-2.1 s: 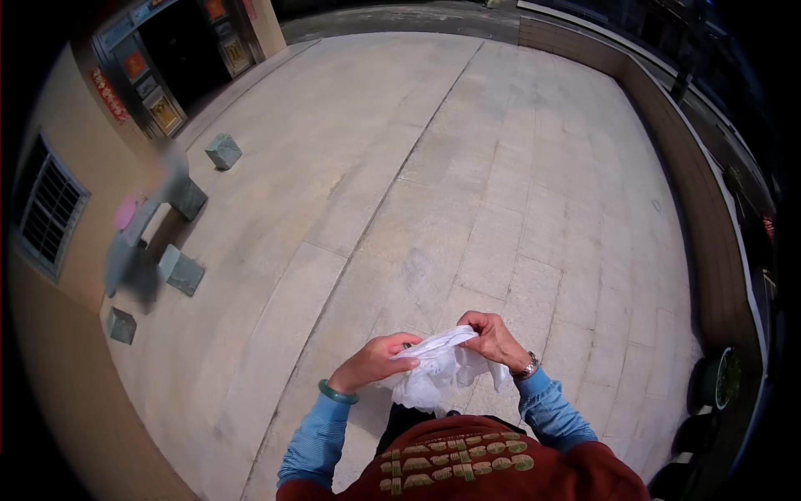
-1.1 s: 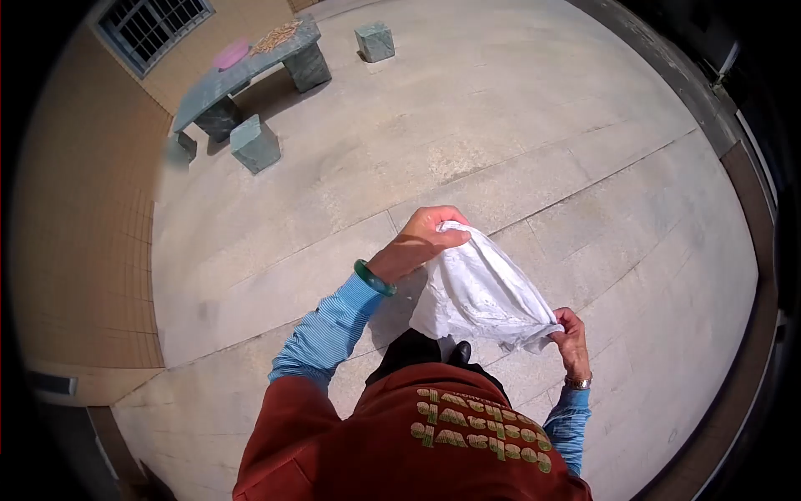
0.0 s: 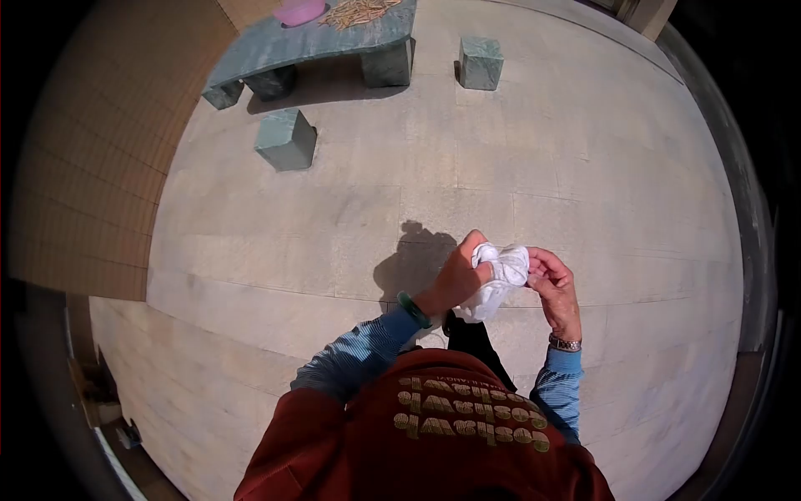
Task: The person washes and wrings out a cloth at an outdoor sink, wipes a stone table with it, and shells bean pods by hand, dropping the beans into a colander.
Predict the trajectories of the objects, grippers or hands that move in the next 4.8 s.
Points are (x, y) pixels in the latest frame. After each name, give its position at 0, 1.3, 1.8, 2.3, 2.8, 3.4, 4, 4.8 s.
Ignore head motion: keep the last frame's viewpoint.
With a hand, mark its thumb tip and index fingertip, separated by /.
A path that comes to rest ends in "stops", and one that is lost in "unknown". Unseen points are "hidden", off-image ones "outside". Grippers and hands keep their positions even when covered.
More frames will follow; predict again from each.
white cloth: (496, 276) (469, 19) outside (373, 31) stops
left hand: (492, 267)/(489, 251) (460, 16)/(464, 25) (400, 31)/(402, 36) (371, 21)/(369, 29) (383, 28)/(368, 33) stops
right hand: (528, 281)/(526, 250) (476, 19)/(471, 25) outside (375, 33)/(366, 33) (363, 9)/(361, 9) (370, 14)/(370, 14) (361, 19)/(359, 19) (343, 14)/(339, 13)

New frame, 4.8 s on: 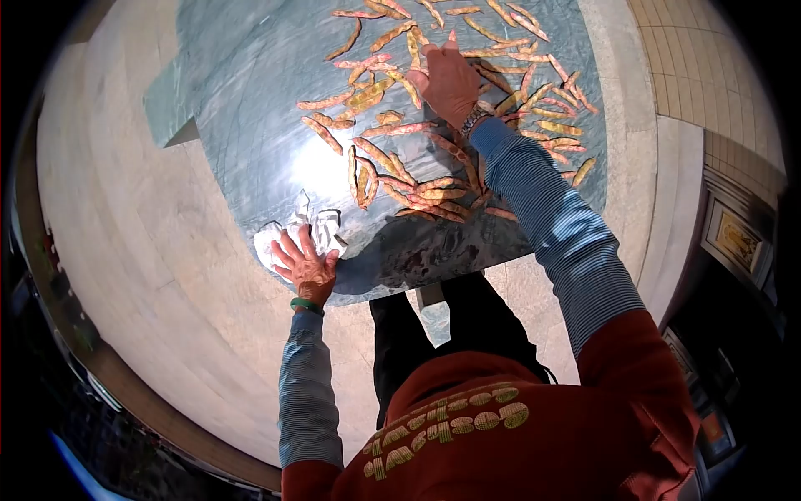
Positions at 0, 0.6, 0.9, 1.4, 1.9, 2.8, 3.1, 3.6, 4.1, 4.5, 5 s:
mottled yellow bean pod: hidden hidden (392, 41) (391, 212) (372, 304) (427, 341) (423, 372) (418, 385) (436, 387) (446, 384) (448, 402)
left hand: (337, 249)/(304, 228) (333, 249)/(303, 228) (334, 251)/(303, 229) (349, 253)/(334, 231) (365, 302)/(363, 298) (417, 341)/(416, 341) (413, 371)/(406, 355) (405, 379)/(402, 367) (419, 385)/(418, 376) (428, 383)/(434, 370) (427, 401)/(437, 385)
right hand: (409, 75)/(418, 54) (381, 25)/(385, 19) (399, 45)/(402, 40) (403, 215)/(398, 221) (380, 304)/(377, 292) (446, 341)/(445, 340) (439, 373)/(436, 375) (428, 393)/(426, 387) (448, 388)/(446, 389) (458, 386)/(461, 384) (461, 408)/(458, 402)

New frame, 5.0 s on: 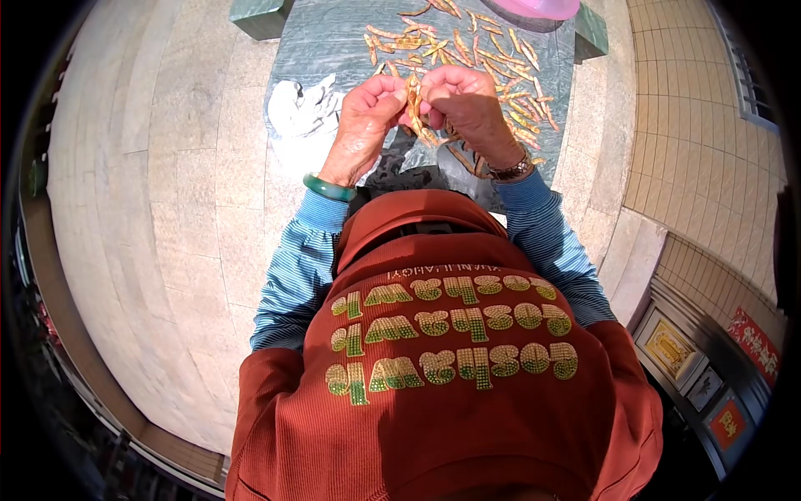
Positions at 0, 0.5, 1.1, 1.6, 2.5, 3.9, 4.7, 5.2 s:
mottled yellow bean pod: (414, 103) (408, 103) (409, 102) (405, 99) (414, 106) (446, 127) (490, 132) (569, 171)
left hand: (403, 92)/(412, 91) (394, 95)/(403, 88) (396, 94)/(403, 86) (393, 90)/(394, 86) (400, 101)/(406, 100) (441, 116)/(444, 121) (484, 111)/(491, 126) (571, 163)/(566, 159)
right hand: (426, 93)/(423, 98) (426, 93)/(420, 91) (421, 93)/(418, 94) (415, 103)/(418, 107) (422, 101)/(420, 105) (451, 133)/(452, 139) (499, 136)/(498, 143) (573, 167)/(570, 168)

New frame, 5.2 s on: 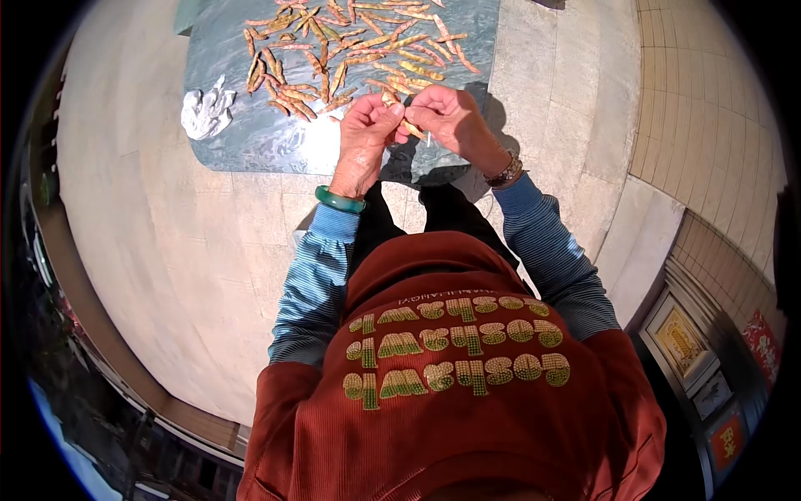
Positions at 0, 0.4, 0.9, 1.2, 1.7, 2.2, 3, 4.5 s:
mottled yellow bean pod: (403, 118) (413, 116) (431, 65) (462, 47) (453, 30) outside outside hidden
left hand: (399, 106)/(396, 103) (416, 108)/(415, 102) (420, 48)/(425, 55) (453, 29)/(449, 42) (437, 21)/(451, 21) outside outside unknown
right hand: (409, 111)/(411, 114) (414, 93)/(420, 94) (427, 51)/(427, 55) (454, 31)/(452, 38) (451, 3)/(456, 15) outside outside unknown

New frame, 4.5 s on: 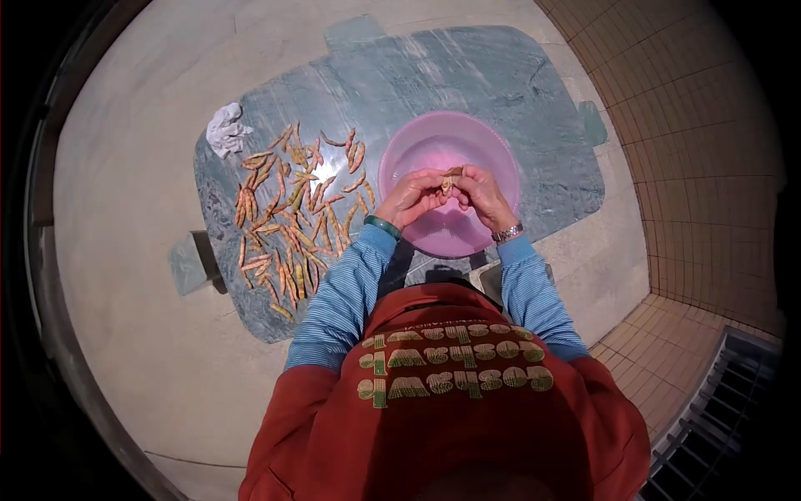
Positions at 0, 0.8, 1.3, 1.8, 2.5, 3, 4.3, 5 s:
mottled yellow bean pod: (448, 182) (469, 172) (477, 189) (459, 212) (366, 224) (356, 229) (443, 198) (459, 185)
mottled yellow bean pod: hidden hidden hidden (350, 216) (350, 231) (345, 241) (429, 202) (452, 194)
small shelled beans: hidden (428, 205) (429, 212) (468, 193) stops
left hand: (440, 177)/(450, 176) (435, 191)/(447, 194) (409, 190)/(417, 198) (349, 223)/(346, 223) (348, 230)/(348, 228) (346, 239)/(344, 240) (418, 201)/(416, 203) (432, 190)/(432, 191)
right hand: (454, 179)/(449, 181) (470, 178)/(467, 184) (472, 193)/(471, 190) (455, 213)/(448, 221) (356, 227)/(359, 234) (348, 235)/(350, 243) (443, 199)/(446, 201) (457, 187)/(454, 191)

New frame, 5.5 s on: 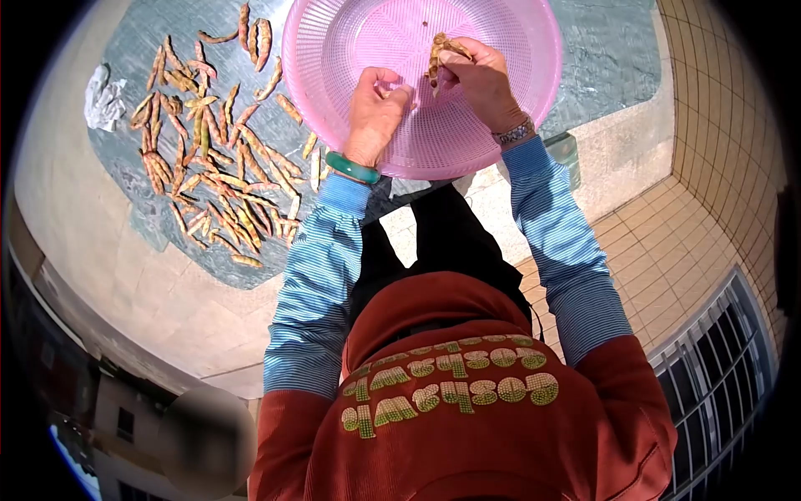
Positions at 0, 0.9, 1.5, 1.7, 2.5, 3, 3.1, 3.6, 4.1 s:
mottled yellow bean pod: (444, 49) (433, 55) (430, 56) (426, 59) (415, 59) (405, 97) (414, 102) (313, 211) (236, 189)
mottled yellow bean pod: (434, 68) (408, 80) (398, 67) (399, 70) (380, 87) (389, 102) (397, 104) (311, 215) (236, 193)
mottled yellow bean pod: hidden hidden hidden hidden hidden hidden hidden (235, 167) (234, 208)
left hand: (412, 80)/(408, 86) (381, 66)/(407, 82) (398, 65)/(402, 68) (411, 69)/(413, 68) (355, 75)/(381, 64) (362, 77)/(383, 82) (356, 88)/(364, 91) (248, 164)/(235, 166) (239, 209)/(235, 202)
right hand: (441, 55)/(435, 60) (425, 70)/(417, 74) (415, 76)/(413, 83) (414, 79)/(413, 87) (406, 82)/(403, 91) (393, 120)/(393, 123) (399, 127)/(395, 127) (305, 233)/(311, 223) (233, 202)/(237, 201)

